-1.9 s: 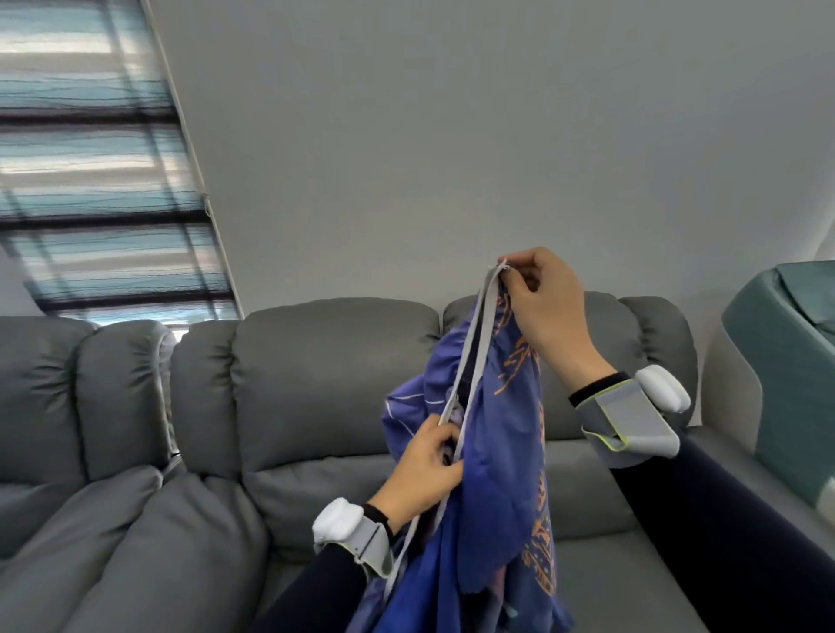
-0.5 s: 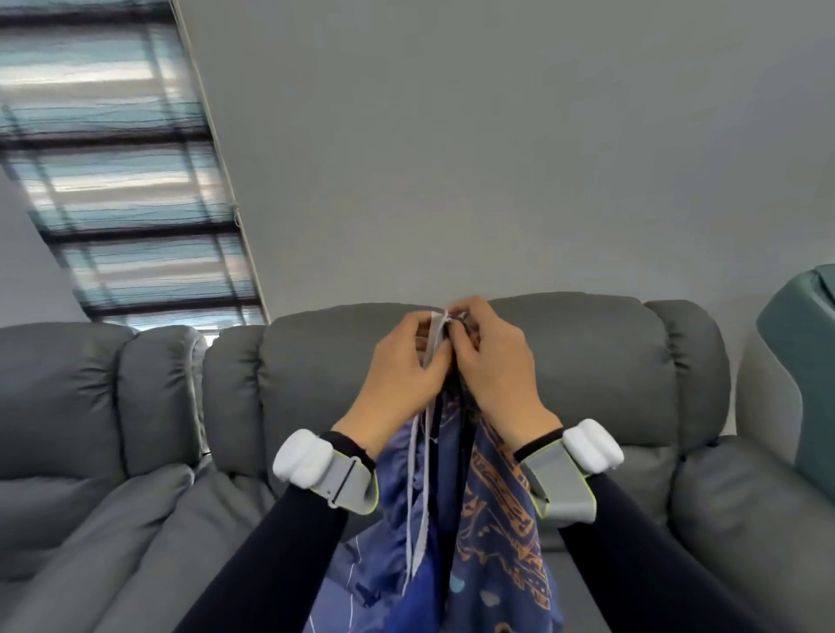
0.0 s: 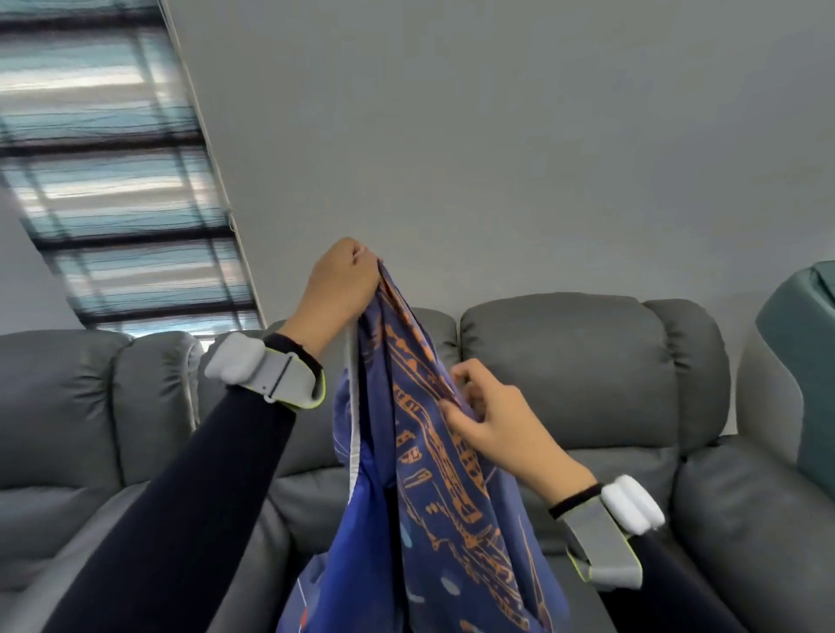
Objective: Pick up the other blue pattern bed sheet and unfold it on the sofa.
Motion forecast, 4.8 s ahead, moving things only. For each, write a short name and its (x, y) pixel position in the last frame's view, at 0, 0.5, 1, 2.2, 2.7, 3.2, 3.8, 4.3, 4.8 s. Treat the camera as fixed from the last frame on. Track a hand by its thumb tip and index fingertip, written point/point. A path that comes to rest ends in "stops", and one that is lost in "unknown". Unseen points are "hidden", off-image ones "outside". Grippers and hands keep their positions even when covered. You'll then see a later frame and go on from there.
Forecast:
blue patterned bed sheet: (417, 483) (419, 478) (440, 466) (424, 483) (426, 477) (411, 476) (419, 478) (459, 457) (423, 456)
left hand: (359, 249)/(367, 264) (391, 259)/(393, 264) (420, 245)/(412, 248) (435, 271)/(441, 270) (437, 263)/(440, 264) (430, 259)/(435, 260) (433, 258)/(437, 258) (354, 219)/(350, 218) (295, 287)/(298, 283)
right hand: (439, 403)/(448, 388) (481, 398)/(487, 413) (556, 394)/(542, 377) (452, 353)/(450, 371) (486, 431)/(475, 410) (454, 515)/(456, 519) (462, 499)/(462, 494) (584, 375)/(592, 378) (586, 294)/(579, 294)

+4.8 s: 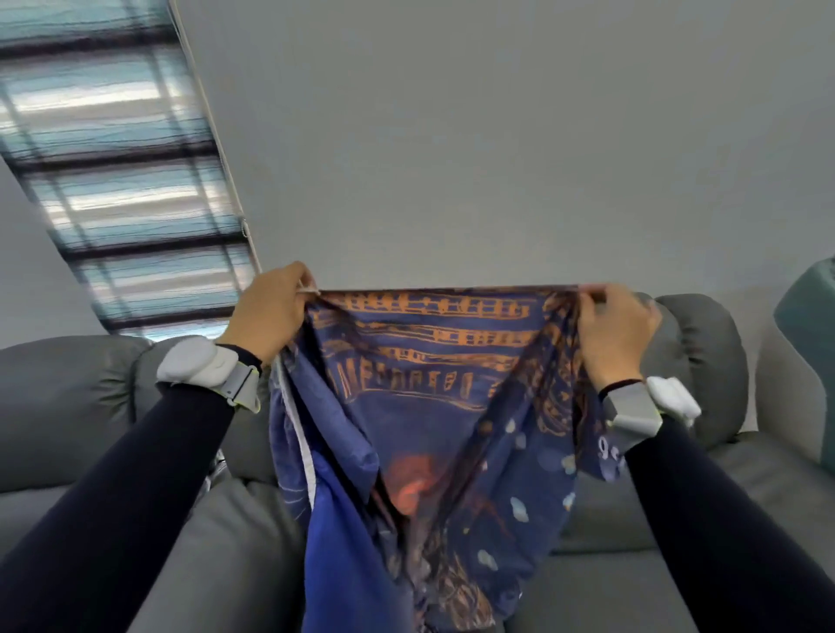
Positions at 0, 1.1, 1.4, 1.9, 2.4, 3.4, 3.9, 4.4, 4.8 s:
blue patterned bed sheet: (431, 450) (482, 472) (452, 449) (446, 449) (446, 236) (479, 469) (434, 451) (382, 387) (444, 454)
left hand: (304, 288)/(307, 284) (399, 272)/(413, 270) (338, 246)/(352, 247) (321, 301)/(331, 301) outside (493, 242)/(496, 253) (428, 175)/(417, 205) (342, 20)/(339, 61) (484, 315)/(475, 311)
right hand: (590, 289)/(584, 289) (478, 337)/(482, 317) (517, 359)/(515, 337) (605, 294)/(616, 300) outside (475, 238)/(467, 240) (453, 325)/(463, 334) (464, 470)/(470, 477) (451, 247)/(455, 262)

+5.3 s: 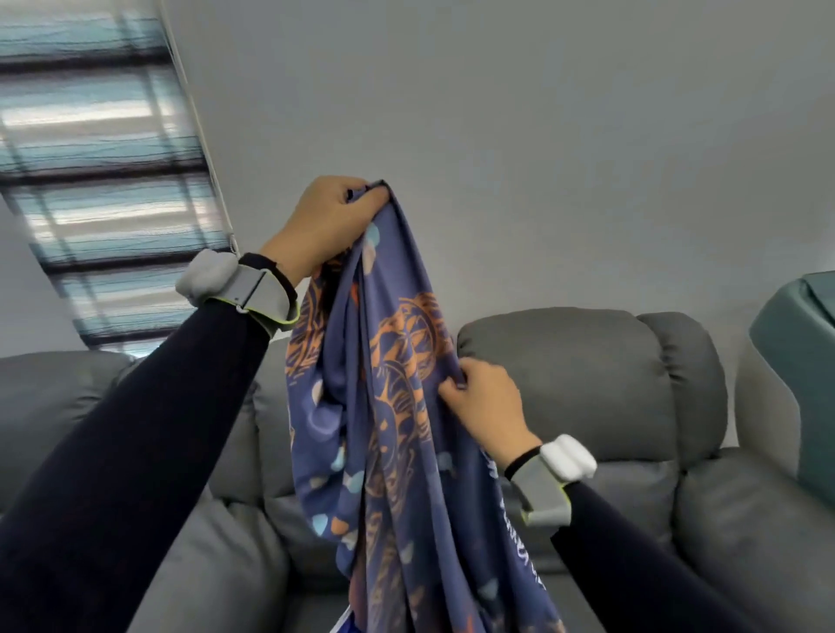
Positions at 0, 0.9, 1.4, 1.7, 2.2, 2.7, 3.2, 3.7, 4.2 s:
blue patterned bed sheet: (398, 437) (414, 466) (435, 470) (409, 446) (386, 419) (369, 414) (342, 388) (336, 399) (334, 381)
left hand: (387, 187)/(367, 221) (337, 222)/(322, 204) (419, 261)/(422, 273) (368, 193)/(372, 206) (225, 194)/(230, 213) (160, 189)/(166, 200) (61, 168)/(27, 169) (64, 200)/(55, 186) (40, 174)/(36, 163)
right hand: (449, 383)/(457, 392) (467, 276)/(462, 287) (478, 377)/(489, 378) (499, 451)/(506, 453) (581, 369)/(571, 376) (569, 303)/(557, 301) (515, 247)/(540, 211) (526, 227)/(539, 215) (536, 204)/(536, 185)

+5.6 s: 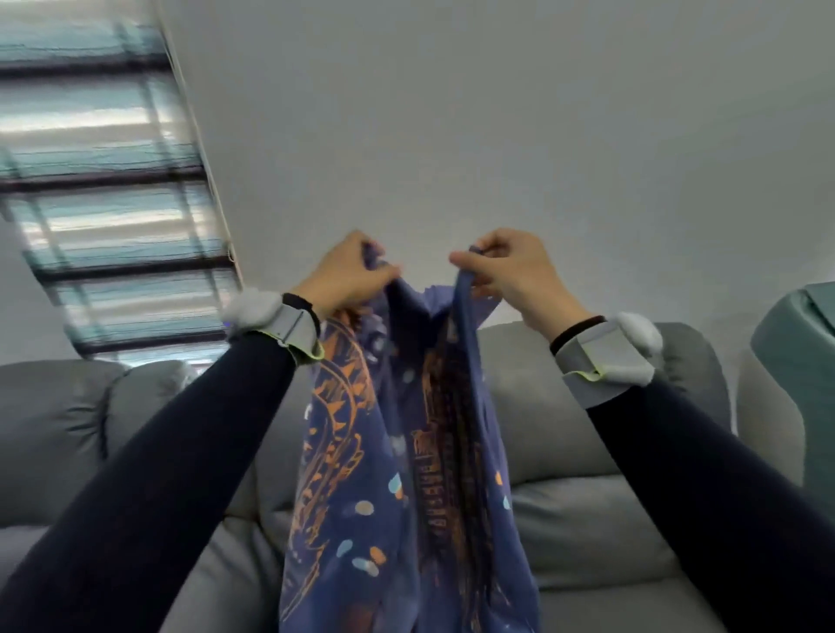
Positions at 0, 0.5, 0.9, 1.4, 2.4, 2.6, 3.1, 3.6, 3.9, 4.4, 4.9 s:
blue patterned bed sheet: (404, 463) (414, 483) (421, 472) (431, 426) (431, 409) (427, 410) (426, 412) (423, 413) (420, 412) (437, 424) (457, 422)
left hand: (394, 263)/(376, 249) (443, 253)/(419, 263) (451, 218)/(444, 224) (429, 145)/(413, 153) (426, 126)/(412, 137) (429, 126)/(414, 136) (417, 123)/(405, 130) (412, 124)/(398, 132) (413, 126)/(399, 135) (346, 129)/(328, 143) (318, 135)/(297, 159)
right hand: (452, 262)/(476, 259) (432, 305)/(444, 296) (442, 403)/(450, 409) (447, 524)/(448, 525) (449, 494)/(442, 490) (438, 481)/(430, 467) (435, 478)/(430, 467) (439, 471)/(435, 456) (415, 468)/(418, 440) (529, 457)/(526, 449) (580, 396)/(579, 387)

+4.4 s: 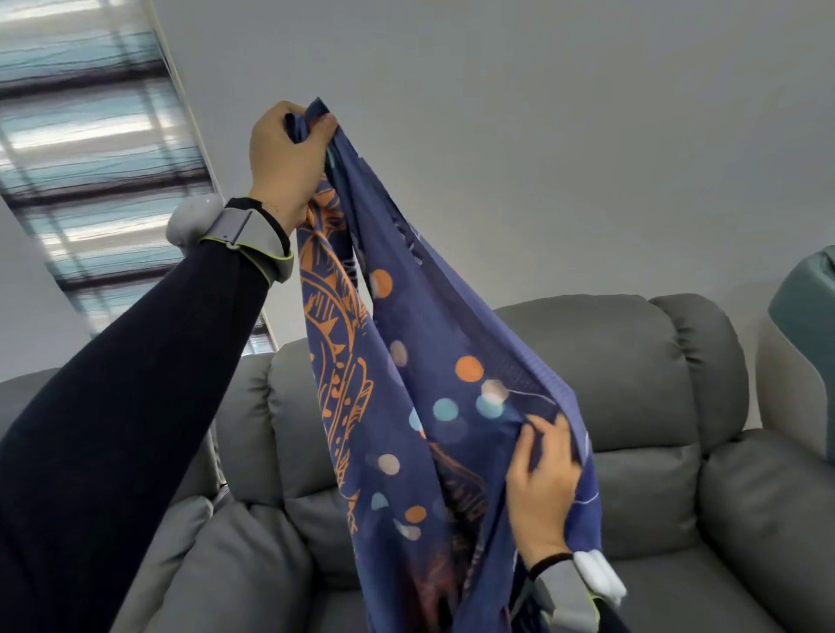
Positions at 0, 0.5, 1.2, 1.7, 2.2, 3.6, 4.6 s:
blue patterned bed sheet: (437, 398) (456, 395) (411, 412) (457, 436) (457, 451) (482, 482) (474, 493)
left hand: (331, 116)/(314, 130) (304, 125)/(285, 149) (295, 147)/(294, 164) (304, 211)/(306, 217) (469, 247)/(474, 252) (431, 329)/(436, 334) (444, 328)/(454, 328)
right hand: (530, 427)/(528, 420) (579, 365)/(578, 357) (583, 354)/(574, 360) (646, 389)/(642, 391) (542, 386)/(555, 358) (537, 301)/(531, 337) (451, 330)/(442, 337)

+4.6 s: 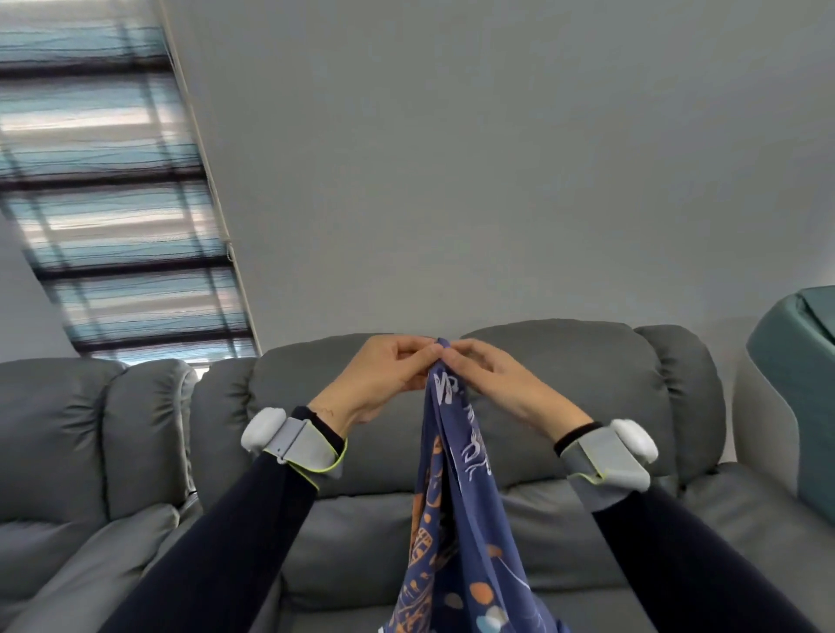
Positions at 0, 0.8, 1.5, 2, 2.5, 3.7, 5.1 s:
blue patterned bed sheet: (459, 522) (489, 374) (531, 432) (529, 395) (552, 412) (447, 405) (537, 430)
left hand: (438, 349)/(448, 350) (326, 317)/(332, 315) (434, 494)/(462, 501) (471, 432)/(451, 420) (494, 471)/(476, 454) (259, 372)/(258, 363) (500, 505)/(493, 499)
right hand: (445, 353)/(435, 359) (591, 104)/(610, 151) (542, 111)/(547, 158) (567, 24)/(564, 74) (579, 22)/(582, 71) (614, 135)/(609, 174) (557, 82)/(579, 117)

